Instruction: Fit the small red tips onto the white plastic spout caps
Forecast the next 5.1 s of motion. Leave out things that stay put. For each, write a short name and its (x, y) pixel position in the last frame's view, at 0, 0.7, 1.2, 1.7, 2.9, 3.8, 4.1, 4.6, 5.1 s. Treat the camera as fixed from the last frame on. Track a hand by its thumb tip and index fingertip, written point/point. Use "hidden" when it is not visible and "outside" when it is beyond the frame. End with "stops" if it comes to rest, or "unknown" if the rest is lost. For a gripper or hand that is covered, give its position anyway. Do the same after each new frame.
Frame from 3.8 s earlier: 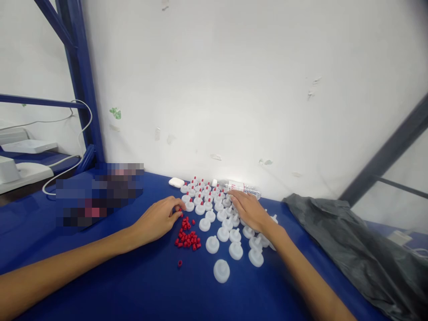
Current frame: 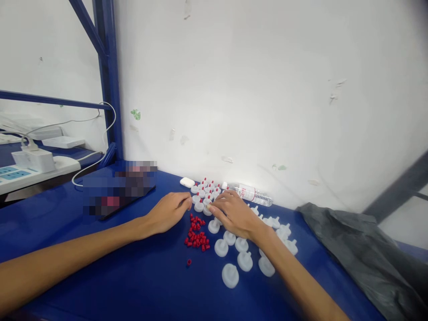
white plastic spout cap: (208, 210) (202, 211) (203, 201) hidden hidden hidden hidden hidden hidden
white plastic spout cap: hidden hidden hidden hidden hidden (211, 201) (201, 210) hidden hidden
left hand: (192, 199)/(187, 212) (201, 209)/(189, 216) (197, 195)/(182, 208) (194, 200)/(190, 204) (191, 212)/(194, 216) (200, 205)/(199, 205) (197, 206)/(190, 216) (193, 202)/(188, 211) (188, 208)/(193, 212)
right hand: (208, 209)/(212, 216) (201, 216)/(193, 214) (199, 208)/(191, 215) (216, 200)/(212, 197) (233, 194)/(232, 198) (213, 203)/(206, 198) (201, 214)/(191, 213) (231, 193)/(228, 193) (227, 198)/(226, 204)

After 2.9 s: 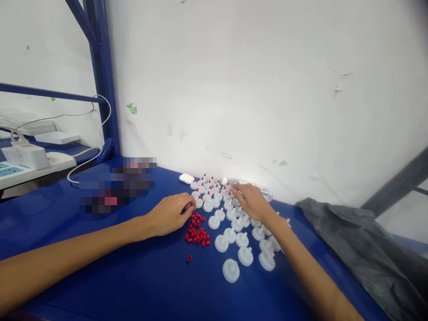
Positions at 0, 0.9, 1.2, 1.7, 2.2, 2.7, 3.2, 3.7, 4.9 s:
white plastic spout cap: hidden (211, 197) (201, 206) hidden hidden hidden hidden hidden hidden
left hand: (190, 208)/(194, 212) (200, 201)/(198, 201) (197, 202)/(190, 212) (193, 198)/(188, 207) (188, 204)/(192, 208) (185, 207)/(191, 210) (190, 205)/(192, 211) (197, 197)/(195, 201) (191, 195)/(186, 206)
right hand: (233, 190)/(232, 193) (213, 199)/(206, 194) (201, 210)/(191, 209) (231, 189)/(228, 189) (228, 194)/(226, 200) (228, 192)/(229, 201) (232, 190)/(230, 197) (223, 191)/(219, 186) (237, 183)/(234, 184)

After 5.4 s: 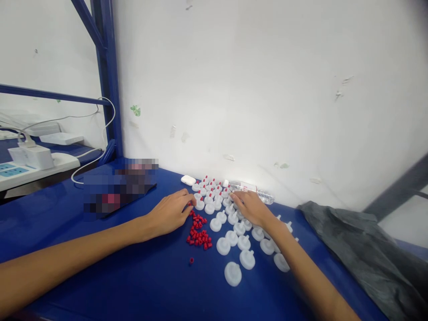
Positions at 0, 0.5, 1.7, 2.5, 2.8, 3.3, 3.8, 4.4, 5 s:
white plastic spout cap: hidden hidden hidden hidden hidden (203, 209) (191, 200) hidden hidden
white plastic spout cap: hidden hidden hidden hidden hidden hidden hidden (213, 200) (206, 208)
left hand: (190, 205)/(195, 208) (192, 210)/(192, 215) (203, 203)/(200, 204) (198, 200)/(195, 206) (196, 210)/(196, 215) (204, 213)/(206, 206) (191, 201)/(190, 198) (197, 193)/(200, 191) (199, 201)/(192, 213)
right hand: (233, 195)/(230, 202) (232, 195)/(228, 195) (203, 212)/(204, 205) (235, 188)/(232, 184) (224, 194)/(224, 193) (203, 209)/(202, 209) (211, 202)/(206, 203) (208, 203)/(205, 195) (202, 210)/(193, 211)

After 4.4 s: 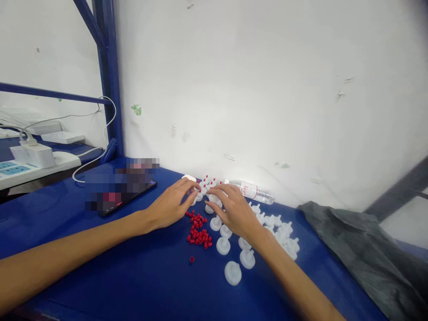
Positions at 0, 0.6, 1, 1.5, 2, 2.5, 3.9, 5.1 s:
white plastic spout cap: (213, 200) (207, 207) (230, 179) hidden hidden hidden hidden hidden
left hand: (197, 193)/(200, 191) (200, 201)/(193, 213) (193, 188)/(181, 201) (195, 197)/(197, 202) (194, 205)/(195, 210) (194, 208)/(194, 213) (199, 189)/(190, 202) (192, 211)/(192, 215)
right hand: (209, 202)/(205, 195) (202, 210)/(194, 210) (225, 177)/(222, 175) (220, 182)/(214, 174) (211, 191)/(209, 190) (211, 197)/(209, 195) (194, 202)/(192, 193) (204, 206)/(202, 203)

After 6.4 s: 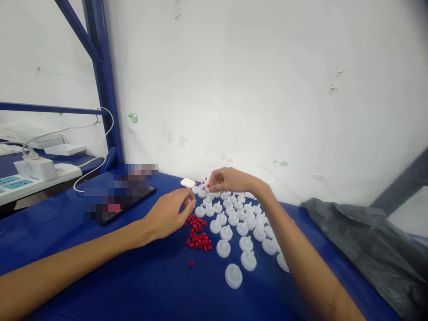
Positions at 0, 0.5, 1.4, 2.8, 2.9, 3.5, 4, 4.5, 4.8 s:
white plastic spout cap: (213, 193) (201, 188) (196, 182) hidden hidden hidden hidden hidden hidden
white plastic spout cap: hidden hidden hidden hidden hidden (220, 184) (202, 189) (198, 193) (212, 181)
left hand: (194, 201)/(193, 204) (197, 201)/(192, 210) (191, 189)/(188, 200) (186, 213)/(188, 216) (186, 211)/(188, 216) (190, 197)/(192, 199) (197, 202)/(192, 214) (195, 192)/(186, 208) (188, 185)/(179, 202)
right hand: (211, 193)/(210, 189) (195, 206)/(196, 194) (200, 186)/(193, 181) (223, 186)/(225, 186) (226, 187)/(229, 185) (217, 180)/(217, 180) (189, 211)/(196, 197) (194, 207)/(201, 204) (209, 191)/(206, 186)

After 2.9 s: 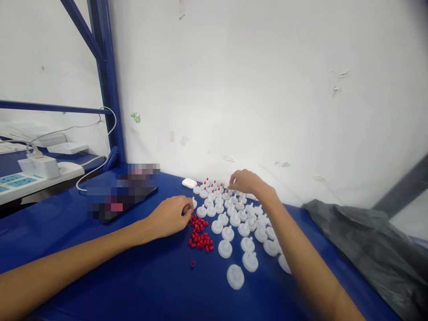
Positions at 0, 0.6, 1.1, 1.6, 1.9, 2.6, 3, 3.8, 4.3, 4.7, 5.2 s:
white plastic spout cap: hidden (222, 184) (204, 189) (200, 193) (214, 181) (230, 191) hidden hidden hidden hidden hidden
white plastic spout cap: hidden hidden hidden hidden hidden hidden hidden hidden hidden (232, 186) (200, 195)
left hand: (188, 211)/(190, 216) (192, 197)/(194, 200) (199, 203)/(194, 214) (198, 192)/(188, 208) (190, 185)/(181, 202) (188, 206)/(189, 212) (188, 209)/(188, 214) (189, 209)/(188, 216) (189, 203)/(188, 213) (194, 200)/(198, 195) (204, 202)/(202, 195)
right hand: (227, 187)/(230, 185) (219, 181)/(219, 180) (191, 211)/(198, 198) (196, 207)/(203, 204) (211, 191)/(208, 186) (227, 188)/(225, 187) (224, 191)/(225, 189) (228, 189)/(229, 184) (226, 190)/(227, 186) (231, 182)/(231, 183) (200, 198)/(204, 201)

